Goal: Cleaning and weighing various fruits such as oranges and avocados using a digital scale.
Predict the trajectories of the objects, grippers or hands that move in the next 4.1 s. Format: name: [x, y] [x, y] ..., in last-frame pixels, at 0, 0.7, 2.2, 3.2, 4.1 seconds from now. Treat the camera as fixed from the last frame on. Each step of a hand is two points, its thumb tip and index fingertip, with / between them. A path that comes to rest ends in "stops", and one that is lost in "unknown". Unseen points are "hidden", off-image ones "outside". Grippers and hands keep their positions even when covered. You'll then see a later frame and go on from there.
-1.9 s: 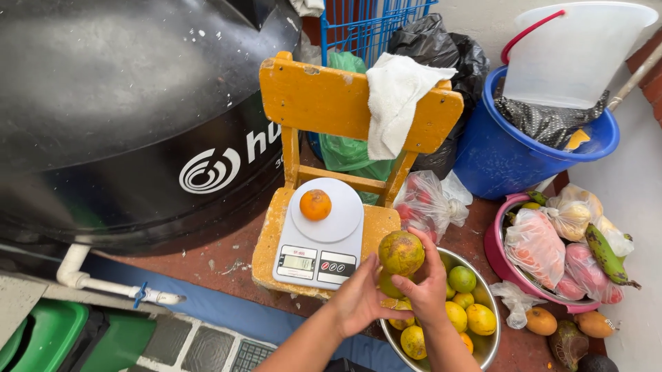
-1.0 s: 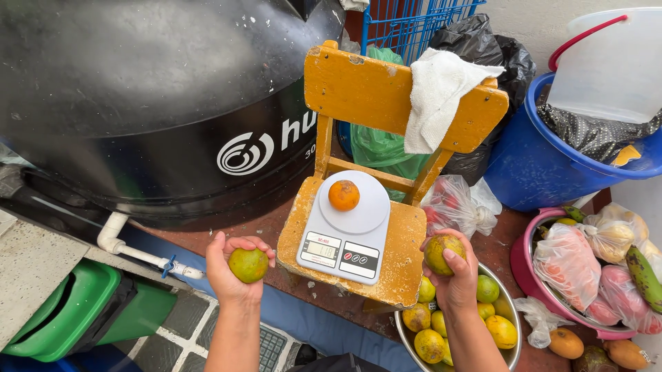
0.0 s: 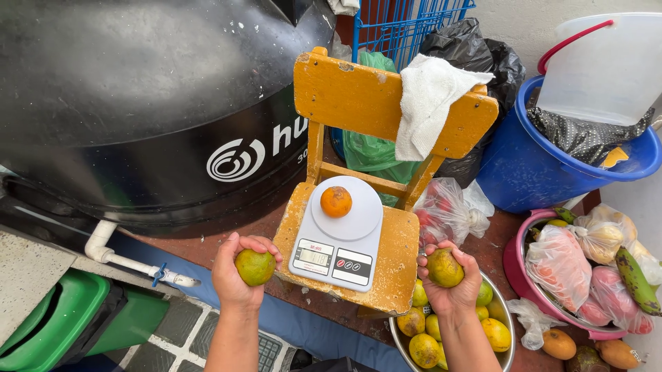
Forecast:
bright orange citrus fruit: [336, 202] [338, 201] [260, 214] [265, 216] [269, 220]
blemished yellow-green citrus fruit: [445, 267] [435, 257] [361, 198] stops
left hand: [231, 237]/[259, 252] [343, 225]/[326, 170] [266, 225]/[252, 197] [272, 230]/[259, 200] [276, 233]/[264, 203]
right hand: [458, 252]/[443, 246] [448, 241]/[439, 234] [352, 213]/[365, 179] [391, 200]/[397, 189] [385, 205]/[391, 196]

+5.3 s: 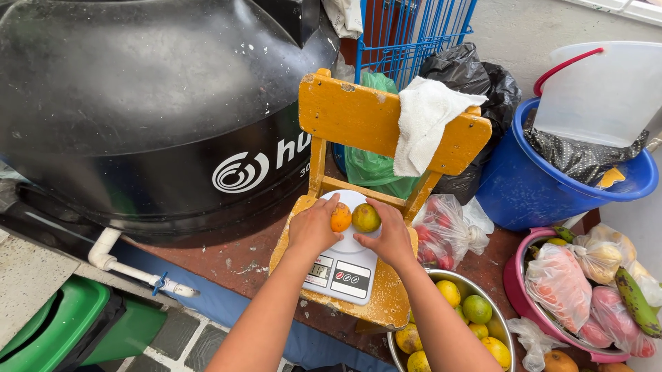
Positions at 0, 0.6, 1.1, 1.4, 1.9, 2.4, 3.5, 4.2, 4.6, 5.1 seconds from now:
bright orange citrus fruit: [338, 217] [333, 218] [333, 218] [333, 218] [335, 219] [365, 218] [429, 339] stops
blemished yellow-green citrus fruit: [365, 217] [364, 218] [364, 218] [364, 218] [365, 220] [433, 246] [458, 338] [427, 306] stops
green citrus fruit: hidden [283, 235] [277, 243] [279, 244] hidden hidden [378, 360] [424, 327] [463, 303] [344, 212]
left hand: [339, 238]/[335, 196] [310, 234]/[284, 193] [302, 238]/[281, 202] [304, 240]/[285, 205] [332, 238]/[315, 197] [365, 239]/[358, 202] [395, 342]/[392, 339] [418, 313]/[421, 313] [420, 310]/[424, 292] [276, 255]/[280, 243]
right hand: [357, 237]/[369, 200] [376, 225]/[395, 199] [384, 225]/[396, 209] [382, 226]/[390, 211] [359, 236]/[369, 202] [446, 246]/[439, 230] [460, 333]/[459, 323] [428, 321]/[429, 307] [449, 306]/[462, 289] [334, 228]/[347, 197]

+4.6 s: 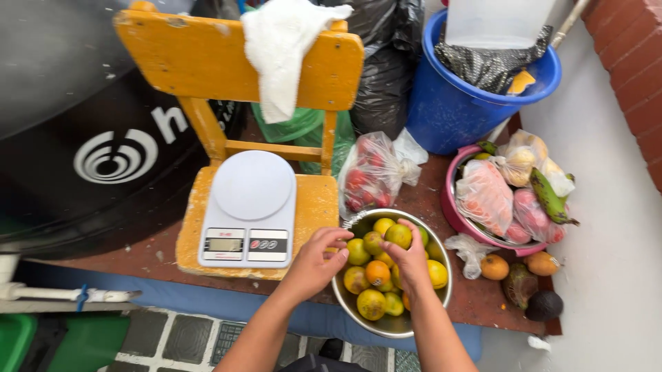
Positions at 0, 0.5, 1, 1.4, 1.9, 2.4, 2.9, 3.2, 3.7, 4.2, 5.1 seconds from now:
green citrus fruit: [398, 237] [254, 174] [251, 180] [251, 180] [251, 180] [251, 180] [318, 197] [426, 256] [411, 259] [399, 261] [399, 261]
left hand: [349, 256]/[352, 238] [176, 240]/[180, 225] [180, 228]/[185, 214] [185, 230]/[191, 218] [179, 233]/[185, 219] [177, 232]/[186, 218] [238, 243]/[244, 230] [325, 266]/[334, 254] [369, 286]/[375, 279] [381, 286]/[385, 277] [418, 296]/[425, 287]
right hand: [385, 243]/[397, 223] [247, 193]/[253, 157] [250, 201]/[256, 155] [290, 191]/[303, 172] [282, 190]/[293, 174] [257, 198]/[267, 168] [315, 195]/[320, 177] [438, 238]/[426, 239] [390, 269]/[400, 254] [421, 293]/[436, 278] [473, 322]/[484, 311]

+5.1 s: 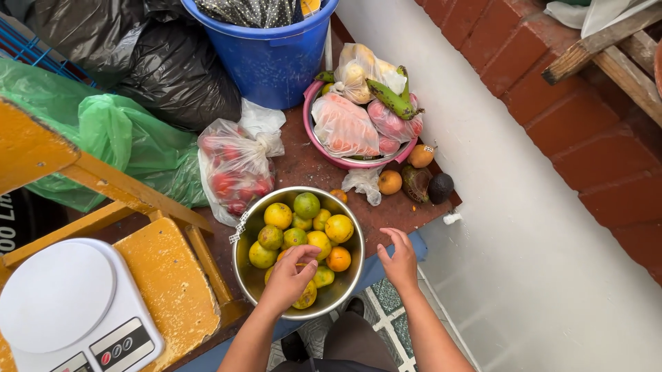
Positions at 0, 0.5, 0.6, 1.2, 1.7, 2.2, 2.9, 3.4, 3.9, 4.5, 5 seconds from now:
plain orange granadilla: [389, 182] [389, 182] [384, 180] [392, 190] [377, 200] [367, 201] [218, 278] outside outside outside outside
orange granadilla with sticker and stem: [421, 156] [421, 156] [421, 156] [421, 156] [416, 156] [431, 161] [286, 225] [100, 274] outside outside outside
left hand: [315, 266]/[318, 253] [355, 228]/[355, 219] [360, 230]/[360, 223] [387, 188]/[387, 189] [363, 180]/[374, 180] [347, 184]/[362, 177] [211, 296]/[195, 256] outside outside outside outside
right hand: [379, 247]/[383, 231] [391, 196]/[393, 175] [387, 192]/[386, 170] [394, 196]/[401, 168] [407, 166]/[425, 143] [424, 170]/[436, 144] [302, 235]/[275, 195] [116, 302]/[81, 247] outside [170, 323]/[149, 331] [175, 318]/[148, 326]

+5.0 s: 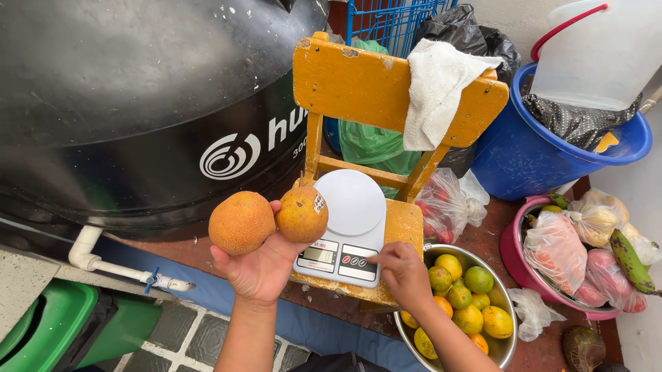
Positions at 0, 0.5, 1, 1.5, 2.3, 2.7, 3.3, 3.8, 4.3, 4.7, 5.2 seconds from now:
plain orange granadilla: [242, 223] [247, 228] [248, 227] [276, 230] [282, 227] [282, 225] [287, 226] [293, 229] [294, 227] [302, 220] [340, 202]
orange granadilla with sticker and stem: [302, 214] [305, 221] [306, 220] [326, 226] [371, 192] [366, 192] [367, 193] [367, 193] [367, 193] [365, 189] [436, 224]
left hand: [210, 253]/[259, 201] [216, 254]/[264, 205] [216, 253]/[266, 205] [241, 254]/[284, 208] [294, 247]/[271, 203] [294, 245]/[273, 201] [308, 249]/[274, 202] [314, 251]/[282, 204] [304, 247]/[285, 204] [319, 241]/[288, 199] [338, 225]/[353, 188]
right hand: [387, 271]/[372, 260] [368, 281]/[357, 270] [365, 280]/[360, 267] [370, 251]/[362, 223] [371, 218]/[372, 171] [362, 219]/[372, 165] [387, 213]/[401, 185] [394, 218]/[401, 198] [390, 221]/[401, 195] [355, 208]/[369, 168] [423, 231]/[445, 208]

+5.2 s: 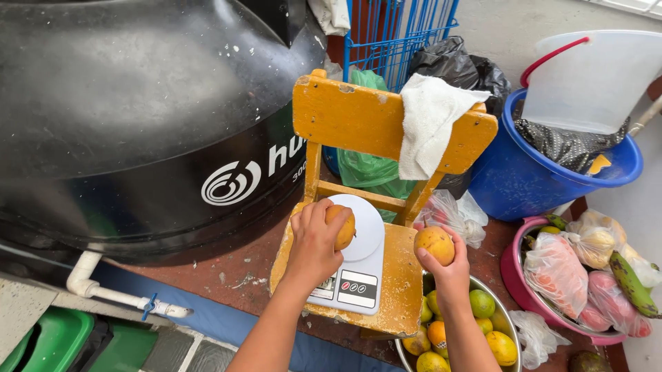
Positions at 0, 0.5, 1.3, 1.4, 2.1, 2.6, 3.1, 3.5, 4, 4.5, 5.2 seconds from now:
plain orange granadilla: [336, 225] [342, 223] [330, 212] stops
orange granadilla with sticker and stem: [433, 246] [429, 247] [421, 254] [421, 256] [426, 263] [422, 259] [371, 216] [366, 225] stops
left hand: [335, 248]/[349, 212] [342, 250]/[351, 205] [315, 240]/[298, 204] [313, 238]/[297, 203] [300, 234]/[289, 205] [297, 241]/[290, 217] [310, 251]/[307, 225] [303, 249]/[300, 224] [302, 248]/[299, 224] [304, 248]/[300, 224] [310, 248]/[304, 221]
right hand: [420, 252]/[442, 229] [414, 254]/[434, 228] [411, 260]/[426, 235] [409, 261]/[424, 236] [429, 258]/[428, 240] [413, 270]/[425, 237] [363, 237]/[373, 195] [360, 250]/[372, 197] [377, 236]/[395, 205] [378, 235]/[392, 209] [378, 236]/[393, 211]

